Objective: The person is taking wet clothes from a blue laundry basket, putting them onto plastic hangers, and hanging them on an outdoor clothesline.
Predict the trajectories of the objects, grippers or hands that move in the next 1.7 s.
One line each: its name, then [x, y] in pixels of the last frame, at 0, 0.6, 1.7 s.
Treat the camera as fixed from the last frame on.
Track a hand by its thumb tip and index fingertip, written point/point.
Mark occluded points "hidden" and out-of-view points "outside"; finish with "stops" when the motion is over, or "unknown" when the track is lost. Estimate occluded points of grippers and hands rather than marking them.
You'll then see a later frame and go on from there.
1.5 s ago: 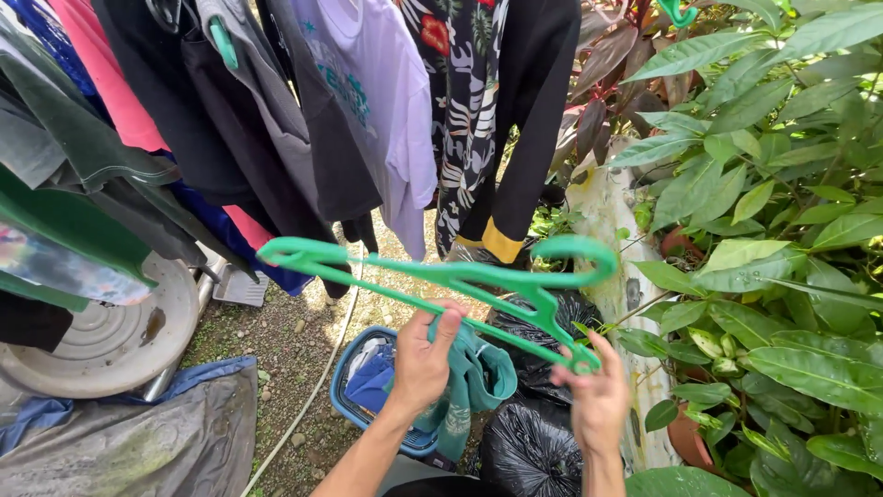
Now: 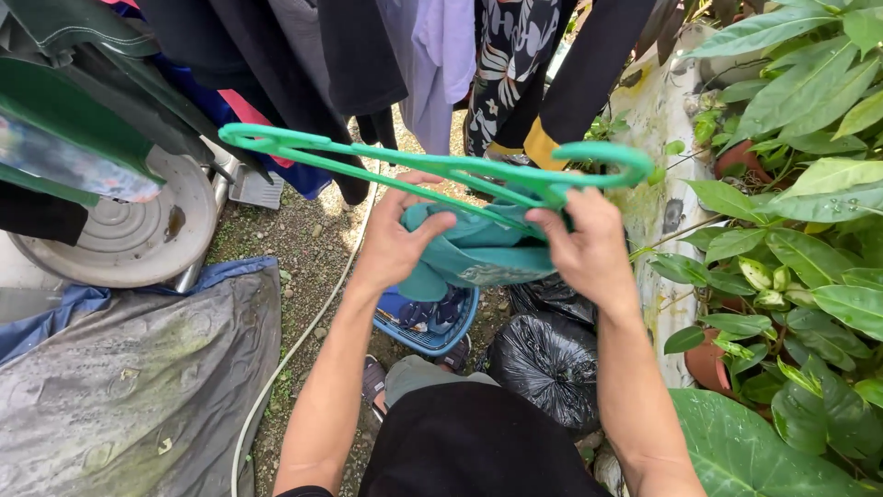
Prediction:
green plastic hanger: [441, 168] [522, 178] [562, 204]
teal printed shirt: [476, 248] [494, 260] [515, 256]
left hand: [451, 212]/[441, 182] [377, 200]/[399, 199] [419, 178]/[425, 167]
right hand: [540, 212]/[534, 199] [599, 216]/[597, 222] [612, 223]/[609, 228]

